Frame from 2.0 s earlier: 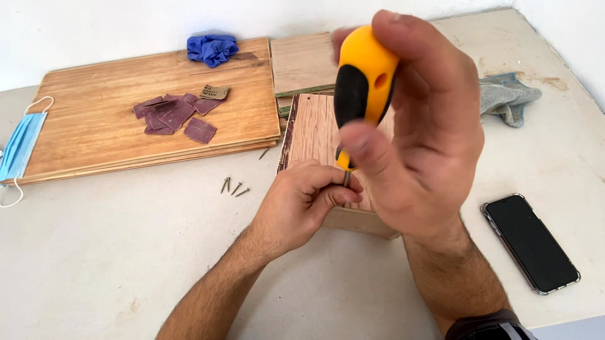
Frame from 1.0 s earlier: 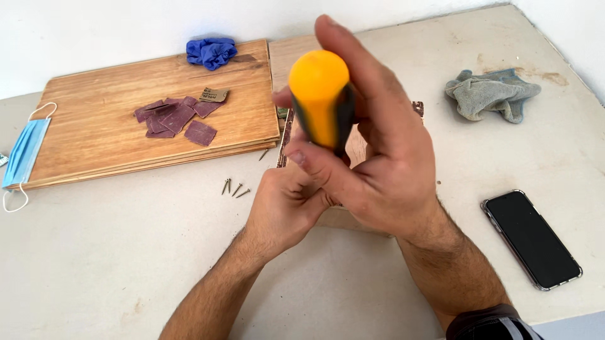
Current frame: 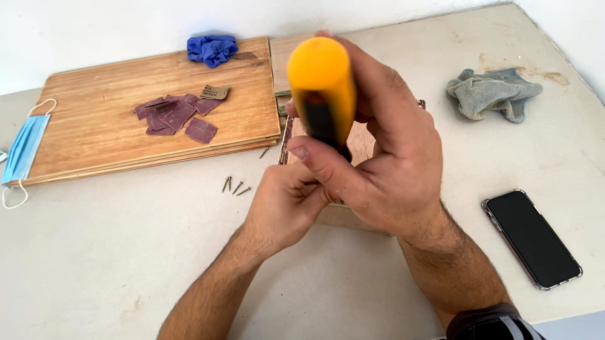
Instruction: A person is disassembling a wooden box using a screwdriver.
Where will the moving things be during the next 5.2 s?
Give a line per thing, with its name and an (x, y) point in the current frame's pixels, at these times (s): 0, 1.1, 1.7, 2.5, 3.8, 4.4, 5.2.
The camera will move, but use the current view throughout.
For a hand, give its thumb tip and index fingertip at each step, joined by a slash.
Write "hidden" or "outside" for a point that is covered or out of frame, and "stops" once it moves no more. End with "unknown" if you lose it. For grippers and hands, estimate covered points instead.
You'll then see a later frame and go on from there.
yellow and black screwdriver: (323, 94) (354, 106) (402, 87) (444, 115) (387, 96) (329, 117) (323, 130)
small metal screw: hidden hidden (342, 193) hidden hidden hidden (215, 196)
small metal screw: hidden hidden hidden (292, 188) (292, 188) (333, 207) hidden
left hand: (340, 184)/(336, 195) (342, 189)/(348, 195) (356, 203)/(342, 193) (244, 183)/(238, 179) (325, 239)/(311, 233) (324, 212)/(325, 209) (319, 202)/(328, 212)
right hand: (294, 137)/(329, 46) (294, 139)/(329, 49) (360, 134)/(402, 81) (463, 108)/(428, 111) (368, 102)/(451, 14) (299, 151)/(358, 58) (307, 160)/(350, 66)

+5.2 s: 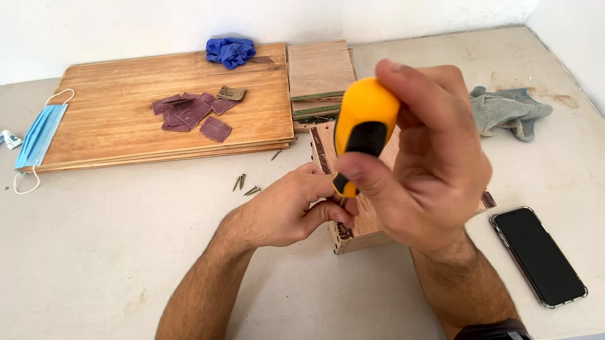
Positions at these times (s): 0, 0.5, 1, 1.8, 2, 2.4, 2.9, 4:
yellow and black screwdriver: (361, 134) (369, 139) (360, 133) (366, 129) (373, 128) (365, 126) (364, 123) (372, 124)
left hand: (338, 205)/(347, 215) (357, 228)/(348, 211) (350, 214)/(357, 204) (351, 210)/(365, 180) (357, 212)/(354, 210) (366, 222)/(354, 195) (357, 204)/(347, 203) (349, 210)/(358, 210)
right hand: (342, 162)/(393, 74) (365, 162)/(398, 77) (319, 181)/(393, 73) (344, 166)/(392, 60) (328, 172)/(399, 50) (318, 166)/(395, 50) (305, 170)/(401, 44) (317, 159)/(385, 65)

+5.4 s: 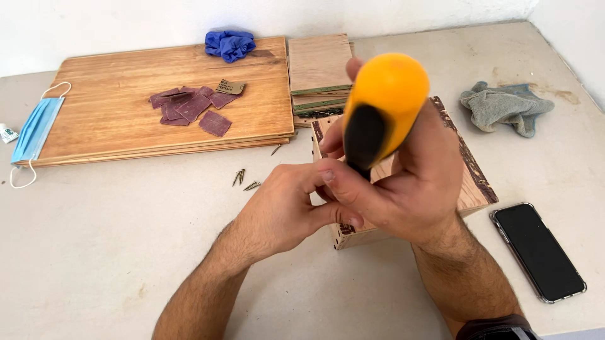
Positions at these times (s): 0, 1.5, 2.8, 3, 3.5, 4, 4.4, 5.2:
yellow and black screwdriver: (381, 113) (519, 181) (458, 100) (503, 99) (533, 121) (590, 121) (603, 116) outside
square plywood panel with dark edges: (393, 167) (393, 167) (410, 167) (403, 156) (275, 163) (153, 227) (156, 228) (165, 230)
left hand: (361, 220)/(352, 210) (269, 166)/(265, 158) (342, 156)/(317, 185) (322, 141)/(306, 171) (196, 157)/(222, 168) (89, 222)/(105, 233) (97, 224)/(104, 232) (305, 199)/(299, 159)
right hand: (324, 160)/(354, 98) (528, 180)/(540, 105) (469, 118)/(443, 78) (474, 95)/(475, 72) (474, 135)/(481, 98) (519, 126)/(543, 81) (540, 133)/(561, 76) outside

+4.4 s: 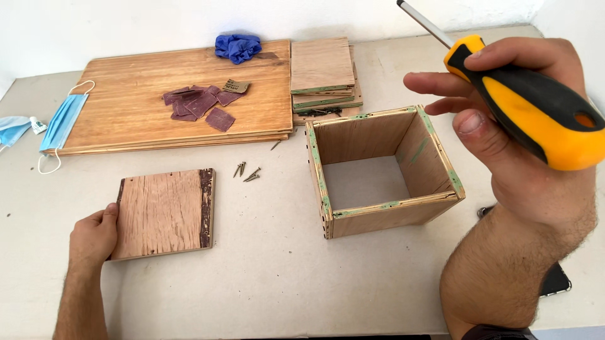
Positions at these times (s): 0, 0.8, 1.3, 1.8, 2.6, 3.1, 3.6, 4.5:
yellow and black screwdriver: (515, 99) (576, 96) (567, 91) (539, 83) (538, 71) (518, 218) (506, 289) (495, 283)
wooden box: (380, 172) (380, 172) (369, 167) (353, 173) (350, 169) (351, 171) (352, 178) (348, 175)
left hand: (112, 206)/(118, 215) (294, 186)/(289, 148) (312, 189)/(308, 170) (356, 231)/(341, 211) (356, 228)/(343, 215) (354, 231)/(337, 222) (398, 181)/(394, 155) (413, 172)/(414, 167)
right hand: (465, 114)/(486, 66) (517, 110)/(541, 54) (502, 108)/(530, 53) outside/(510, 44) (528, 114)/(562, 64) (530, 245)/(535, 219) (531, 314)/(520, 290) (520, 307)/(510, 284)

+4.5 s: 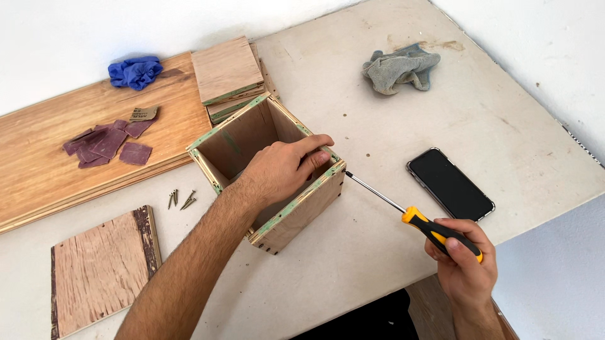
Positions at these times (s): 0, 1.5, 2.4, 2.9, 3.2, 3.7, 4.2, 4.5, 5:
left hand: (325, 152)/(329, 146) (324, 147)/(331, 145) (325, 147)/(332, 144) (326, 137)/(327, 125) (405, 219)/(374, 249) (411, 215)/(416, 207) (414, 212)/(413, 202) (412, 209)/(408, 195) (412, 215)/(404, 201)
right hand: (451, 240)/(439, 223) (441, 253)/(470, 232) (435, 250)/(443, 236) (432, 245)/(433, 239) (441, 253)/(445, 244) (467, 244)/(444, 233) (472, 250)/(449, 235) (450, 263)/(472, 221) (455, 259)/(445, 235)

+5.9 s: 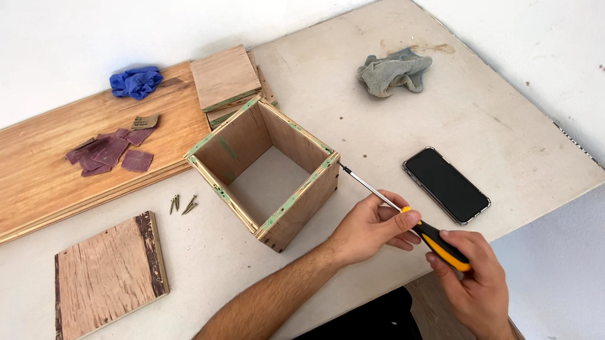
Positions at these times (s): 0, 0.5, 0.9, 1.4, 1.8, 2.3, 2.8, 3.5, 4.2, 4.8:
yellow and black screwdriver: (422, 229) (423, 228) (422, 228) (430, 231) (442, 258) (443, 264) (443, 264) (421, 243) (365, 253) (377, 256)
left hand: (415, 215)/(406, 209) (411, 219)/(409, 208) (342, 165)/(366, 159) (349, 168)/(382, 161) (348, 162)/(385, 166) (346, 164)/(368, 174) (347, 167)/(371, 167) (295, 267)/(284, 277) (268, 231)/(256, 208) (284, 219)/(271, 209)
right hand: (433, 259)/(444, 232) (445, 262)/(449, 227) (433, 256)/(443, 234) (442, 257)/(457, 246) (477, 275)/(484, 255) (482, 274)/(487, 259) (478, 273)/(485, 258) (476, 247)/(452, 237) (404, 258)/(395, 241) (422, 265)/(403, 261)

